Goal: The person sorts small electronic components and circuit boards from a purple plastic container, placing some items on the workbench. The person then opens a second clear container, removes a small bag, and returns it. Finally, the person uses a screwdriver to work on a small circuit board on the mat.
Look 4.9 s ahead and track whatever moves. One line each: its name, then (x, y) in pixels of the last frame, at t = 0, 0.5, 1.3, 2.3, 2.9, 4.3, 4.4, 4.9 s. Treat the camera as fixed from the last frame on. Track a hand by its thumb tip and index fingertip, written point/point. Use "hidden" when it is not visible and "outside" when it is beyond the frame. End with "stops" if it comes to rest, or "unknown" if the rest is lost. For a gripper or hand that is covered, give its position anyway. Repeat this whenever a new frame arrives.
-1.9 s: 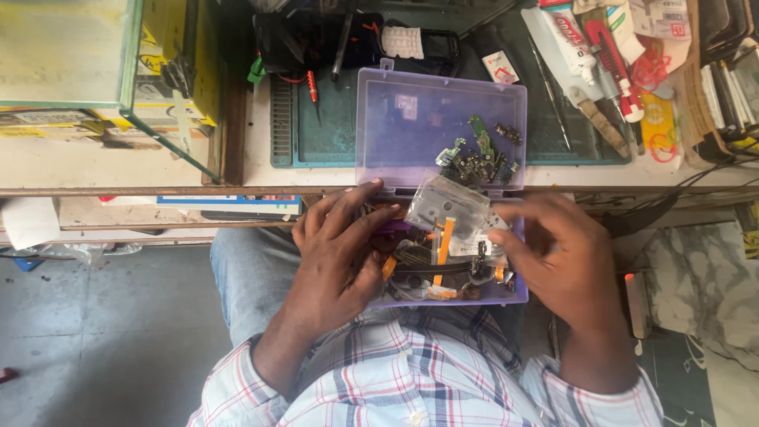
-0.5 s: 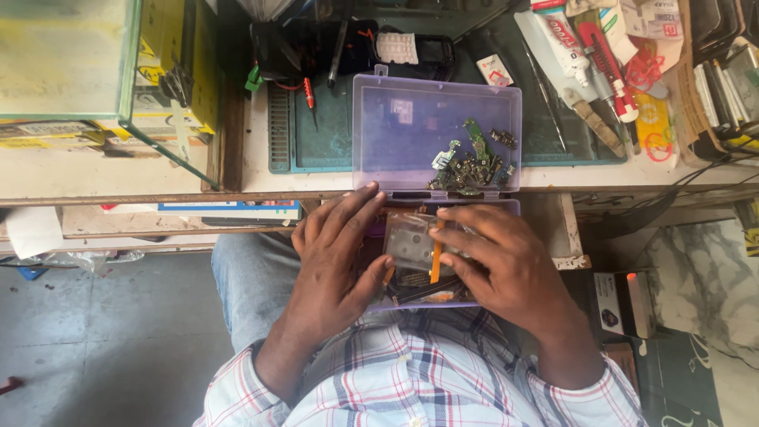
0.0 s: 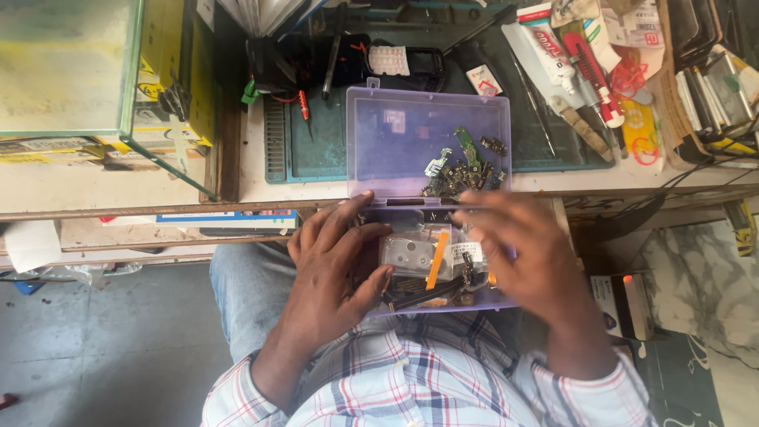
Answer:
bunch of small circuit boards: (461, 173) (461, 173) (454, 157) (470, 165) (492, 129) (498, 173) stops
green circuit board strip: (467, 146) (467, 146) (467, 146) (467, 146) (467, 146) (473, 177) stops
right hand: (475, 235)/(458, 213) (450, 205)/(465, 126) (436, 176)/(446, 137) (440, 156)/(465, 157) (481, 93)/(486, 106) (472, 186)/(483, 174) (473, 192)/(481, 181) (473, 195)/(479, 173)

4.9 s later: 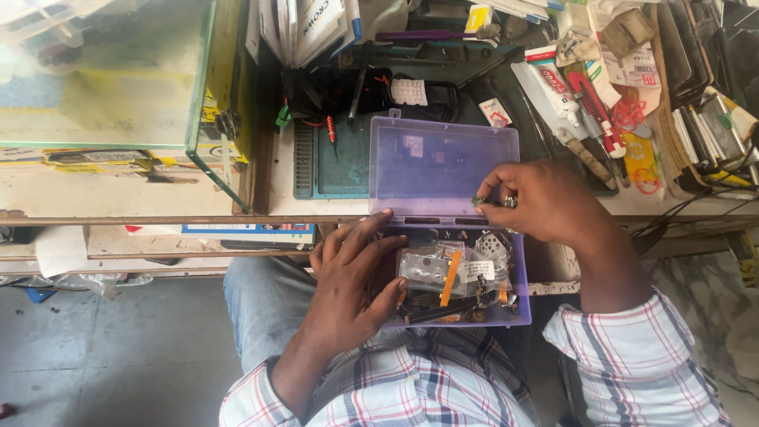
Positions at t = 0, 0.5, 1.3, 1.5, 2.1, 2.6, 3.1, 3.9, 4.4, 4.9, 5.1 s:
purple plastic container: (447, 234) (447, 234) (447, 234) (447, 234) (447, 234) (447, 234) (447, 234) (450, 234) (446, 231) (451, 257) (454, 270)
bunch of small circuit boards: (505, 198) (504, 188) (522, 174) (653, 142) (296, 70) (219, 63) (123, 53) stops
green circuit board strip: (482, 200) (483, 185) (494, 189) (632, 149) (275, 71) (176, 64) (44, 56) stops
left hand: (398, 285)/(397, 241) (398, 283)/(395, 241) (400, 287)/(397, 240) (400, 287)/(397, 240) (398, 284)/(397, 240) (399, 285)/(396, 248) (400, 283)/(398, 238) (394, 283)/(401, 233) (373, 266)/(347, 216) (364, 265)/(352, 217) (354, 260)/(357, 219)
right hand: (482, 214)/(487, 194) (487, 196)/(490, 183) (497, 176)/(492, 173) (648, 109)/(646, 110) (270, 19)/(297, 26) unknown

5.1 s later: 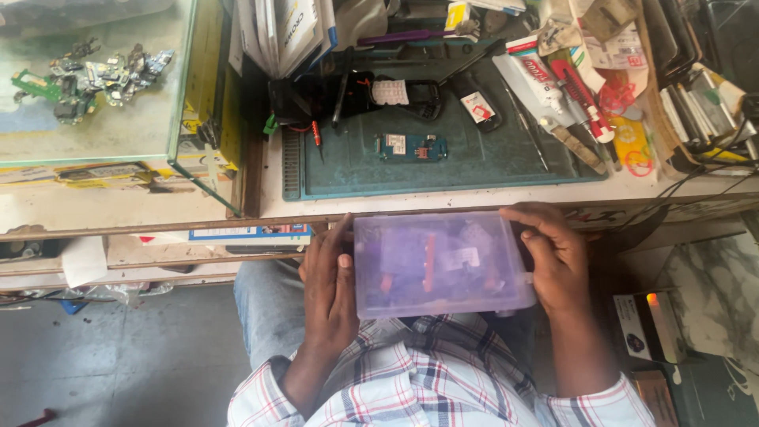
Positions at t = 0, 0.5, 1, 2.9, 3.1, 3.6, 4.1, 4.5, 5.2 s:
purple plastic container: (440, 263) (437, 263) (439, 265) hidden outside outside stops
clear plastic container: hidden hidden hidden outside outside outside outside outside (469, 267)
left hand: (343, 257)/(345, 219) (385, 288)/(385, 251) (407, 338)/(405, 263) (425, 288)/(390, 219) (426, 284)/(389, 219) (420, 277)/(394, 216) (421, 280)/(398, 221) (419, 285)/(399, 219) (428, 319)/(436, 274)
right hand: (522, 236)/(508, 219) (490, 312)/(484, 262) (487, 327)/(481, 270) outside outside (350, 21)/outside (181, 23)/outside outside (505, 310)/(517, 253)

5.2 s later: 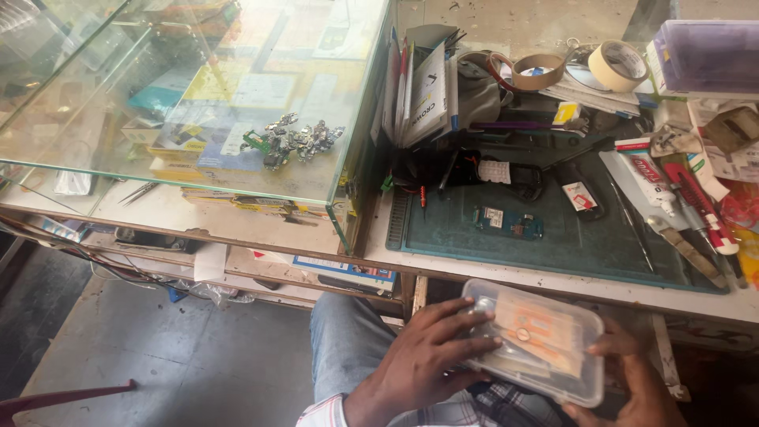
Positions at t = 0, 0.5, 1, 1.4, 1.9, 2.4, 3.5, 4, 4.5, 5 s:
clear plastic container: (531, 342) (504, 326) (502, 325) (497, 327) (499, 323) (495, 303) stops
stack of yellow and silver packets: (534, 332) (504, 317) (504, 317) (504, 317) (504, 317) (504, 317) (487, 317) (480, 307) (488, 291) (498, 262)
left hand: (483, 384)/(497, 340) (473, 373)/(466, 347) (471, 374)/(460, 344) (465, 401)/(451, 300) (472, 381)/(424, 274) (471, 369)/(439, 280) (472, 379)/(434, 262) stops
right hand: (565, 398)/(585, 339) (543, 386)/(543, 349) (539, 381)/(544, 346) (533, 383)/(542, 341) (576, 303)/(588, 284) (550, 260)/(561, 246) (506, 358)/(495, 308) (496, 348)/(491, 300) (499, 305)/(501, 289) (512, 278)/(514, 250)

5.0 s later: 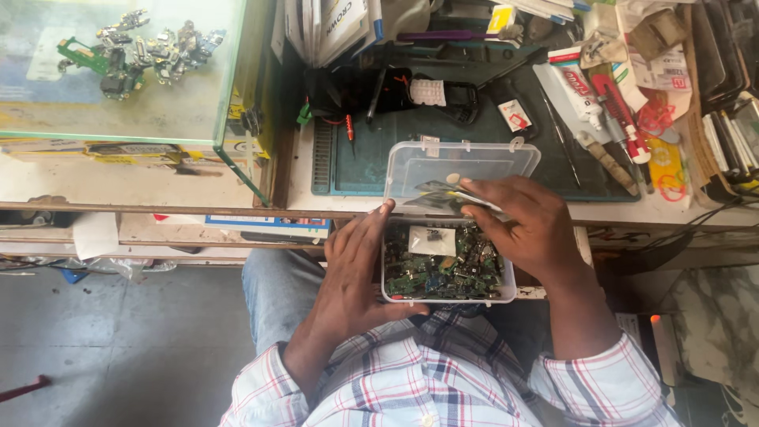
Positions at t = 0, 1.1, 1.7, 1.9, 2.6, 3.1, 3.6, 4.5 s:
stack of yellow and silver packets: (455, 197) (457, 185) (464, 184) (463, 184) (464, 185) (461, 185) (471, 183) (466, 176)
small white bag: (432, 241) (440, 241) (444, 240) (450, 235) (450, 242) (456, 255) (432, 190) (441, 185)
left hand: (427, 320)/(382, 206) (411, 248)/(427, 229) (427, 251)/(423, 242) (429, 240)/(426, 231) (429, 263)/(434, 249) (430, 258)/(435, 249) (408, 200)/(411, 168) (407, 221)/(403, 189)
right hand: (466, 212)/(468, 181) (456, 198)/(459, 157) (465, 193)/(461, 156) (464, 193)/(462, 157) (462, 194)/(461, 156) (460, 193)/(460, 156) (463, 194)/(473, 167) (462, 185)/(469, 167)

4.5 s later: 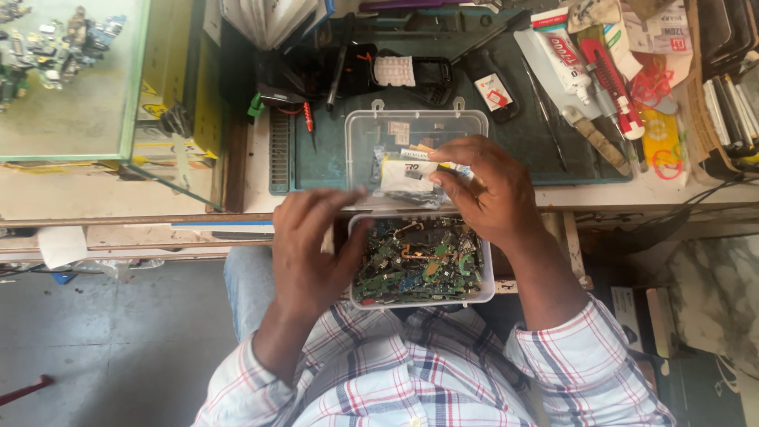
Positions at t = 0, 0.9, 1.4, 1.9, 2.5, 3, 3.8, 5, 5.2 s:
thin copper flex cable: (417, 254) (407, 226) (405, 227) (404, 223) (408, 227) (399, 222) (371, 210) (318, 164) (318, 164)
left hand: (369, 221)/(360, 187) (398, 244)/(392, 239) (380, 229)/(376, 224) (381, 228)/(383, 217) (383, 240)/(394, 223) (373, 235)/(384, 219) (344, 226)/(350, 212) (341, 227)/(337, 215) (384, 280)/(377, 253)

